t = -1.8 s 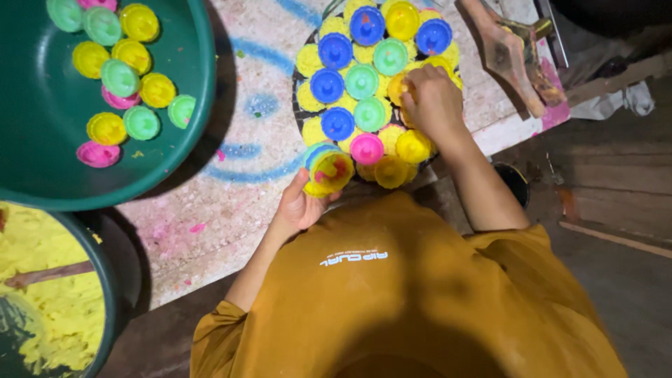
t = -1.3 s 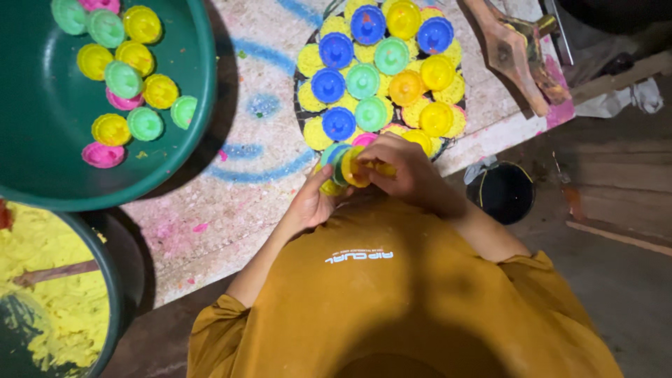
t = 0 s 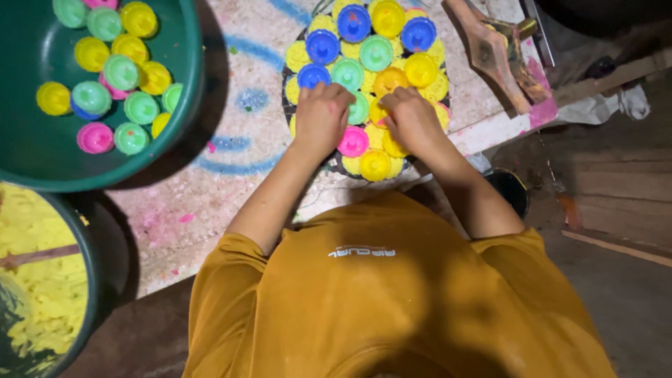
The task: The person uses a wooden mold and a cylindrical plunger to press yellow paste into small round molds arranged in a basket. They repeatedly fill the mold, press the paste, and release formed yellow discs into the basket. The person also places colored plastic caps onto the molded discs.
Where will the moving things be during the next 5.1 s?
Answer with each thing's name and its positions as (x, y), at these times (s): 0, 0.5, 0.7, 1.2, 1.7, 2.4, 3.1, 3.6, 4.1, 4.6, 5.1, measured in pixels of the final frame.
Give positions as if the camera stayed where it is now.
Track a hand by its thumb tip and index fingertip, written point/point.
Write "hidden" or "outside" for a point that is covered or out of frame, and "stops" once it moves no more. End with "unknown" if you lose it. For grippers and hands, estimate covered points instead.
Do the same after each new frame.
yellow plastic mold cup: (381, 111) (362, 126) (350, 129) (347, 139) (350, 136) (342, 119) (343, 112) (348, 116) (381, 124) (366, 133) (366, 133)
pink and orange dough scrap: (374, 117) (358, 114) (342, 118) (341, 144) (341, 143) (344, 121) (346, 109) (350, 109) (505, 93) (531, 101) (578, 124)
left hand: (347, 114)/(352, 106) (346, 122)/(350, 92) (327, 125)/(343, 96) (328, 125)/(349, 111) (335, 126)/(345, 105) (325, 118)/(332, 91) (334, 117)/(331, 85) (332, 115)/(338, 90) (379, 112)/(376, 106) (381, 115)/(381, 106) (387, 99)/(386, 98)
right hand: (388, 121)/(385, 108) (371, 125)/(366, 117) (369, 126)/(351, 115) (359, 139)/(343, 129) (346, 129)/(346, 119) (352, 127)/(351, 116) (340, 129)/(346, 115) (355, 110)/(359, 101) (509, 96)/(508, 92) (526, 121)/(541, 96) (579, 144)/(586, 127)

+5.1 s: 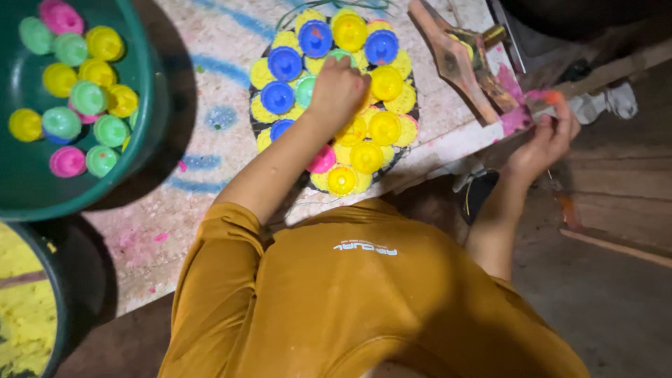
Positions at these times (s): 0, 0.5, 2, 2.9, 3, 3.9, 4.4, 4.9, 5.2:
wooden press handle with brass cylinder: (480, 50) (480, 50) (446, 35) (448, 45) (450, 46) (456, 53) (325, 137) (329, 81) (341, 71)
wooden press handle with plunger: (455, 60) (455, 60) (421, 47) (480, 58) (483, 58) (493, 66) (333, 119) (345, 66) (362, 61)
left hand: (357, 89)/(357, 89) (331, 102)/(331, 96) (335, 89)/(332, 82) (313, 77)/(315, 72) (311, 77)/(310, 70) (337, 95)/(338, 96) (235, 69)/(279, 46) (304, 162)/(300, 154) (298, 154)/(297, 152)
right hand: (547, 117)/(552, 99) (461, 163)/(454, 145) (449, 87)/(474, 55) (459, 111)/(474, 83) (461, 110)/(477, 78) (465, 115)/(482, 84) (413, 113)/(390, 137) (410, 66)/(382, 108) (419, 63)/(386, 107)

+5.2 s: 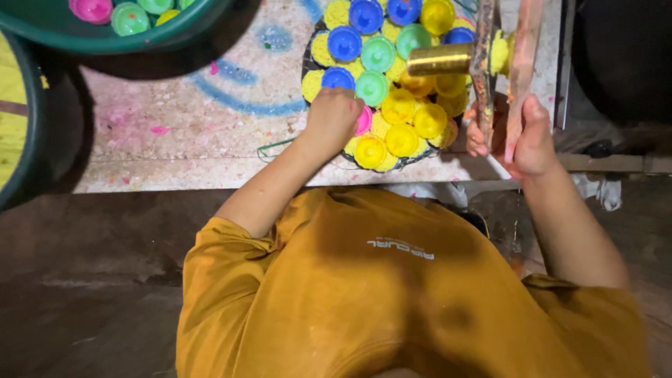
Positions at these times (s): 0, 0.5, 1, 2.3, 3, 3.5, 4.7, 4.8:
wooden press handle with brass cylinder: (478, 58) (375, 107) (352, 84) (360, 34) (501, 84) (524, 79) outside outside
wooden press handle with plunger: (523, 58) (407, 87) (370, 52) (390, 18) (538, 75) (561, 71) outside outside
left hand: (353, 118)/(354, 115) outside outside/(286, 12) (303, 43)/(315, 32) (325, 116)/(325, 99) (317, 101)/(318, 80) outside outside
right hand: (535, 92)/(471, 117) (441, 92)/(418, 134) (403, 58)/(419, 95) (419, 42)/(420, 64) (539, 120)/(488, 118) (555, 123)/(503, 111) outside/(82, 311) outside/(22, 311)

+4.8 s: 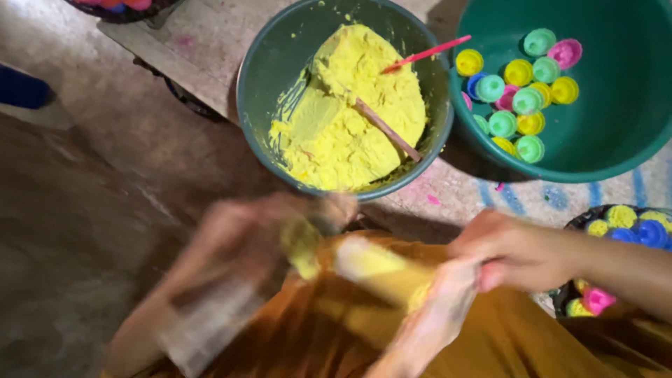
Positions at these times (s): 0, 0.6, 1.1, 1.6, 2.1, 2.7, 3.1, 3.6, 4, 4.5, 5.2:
wooden press handle with brass cylinder: (278, 252) (199, 84) (219, 82) (218, 68) (301, 99) (315, 101) (316, 88) (300, 70) (244, 58) (256, 39) (211, 41)
wooden press handle with plunger: (443, 310) (202, 0) (226, 4) outside (329, 57) (349, 59) (369, 37) (339, 13) outside outside outside
wooden spatula: (386, 129) (386, 129) (365, 41) (355, 78) (400, 94) (416, 106) (425, 78) (433, 99) (406, 94) (368, 102) (389, 107)
left hand: (299, 234)/(319, 206) (238, 95)/(240, 96) (248, 83)/(235, 66) (246, 74)/(236, 61) (329, 93)/(326, 70) (338, 89)/(341, 69) (335, 89)/(331, 55) (319, 73)/(316, 35) (266, 52)/(247, 18) (263, 28)/outside (247, 53)/(244, 36)
right hand: (477, 286)/(472, 271) (341, 62)/(344, 40) (346, 41)/(343, 31) (333, 82)/(323, 72) (365, 91)/(348, 67) (375, 105)/(368, 92) (382, 59)/(379, 44) (386, 97)/(382, 75) (368, 92)/(360, 58) (347, 92)/(342, 78) (376, 99)/(367, 69)

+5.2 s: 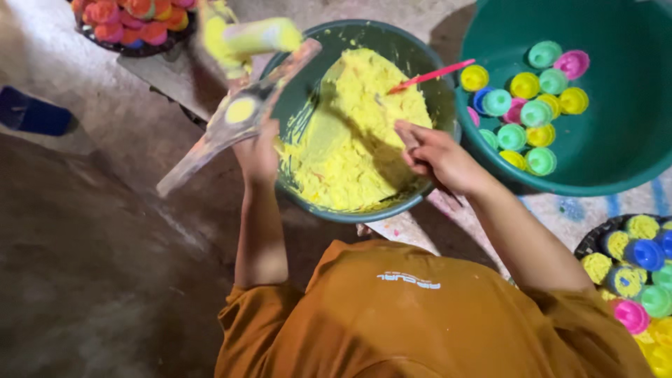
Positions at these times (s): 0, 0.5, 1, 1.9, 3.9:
wooden press handle with brass cylinder: (240, 111) (451, 221) (626, 289) (661, 337) (652, 320)
wooden press handle with plunger: (226, 40) (626, 211) outside outside outside
wooden spatula: (418, 150) (373, 155) stops
left hand: (275, 117)/(271, 102) (472, 258)/(487, 229) (658, 356)/outside (659, 251)/outside (638, 230)/(662, 266)
right hand: (406, 148)/(393, 118) outside/(624, 117) outside outside outside

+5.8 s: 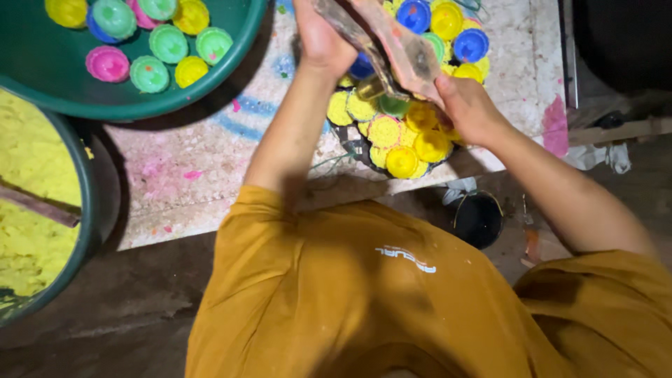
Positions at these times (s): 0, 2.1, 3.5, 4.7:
wooden press handle with brass cylinder: (384, 79) (409, 59) (463, 76) (193, 301)
wooden press handle with plunger: (414, 61) (437, 50) (495, 62) (219, 313)
right hand: (443, 77)/(440, 104) (467, 72)/(472, 96) (505, 118)/(459, 124) (244, 285)/(253, 230)

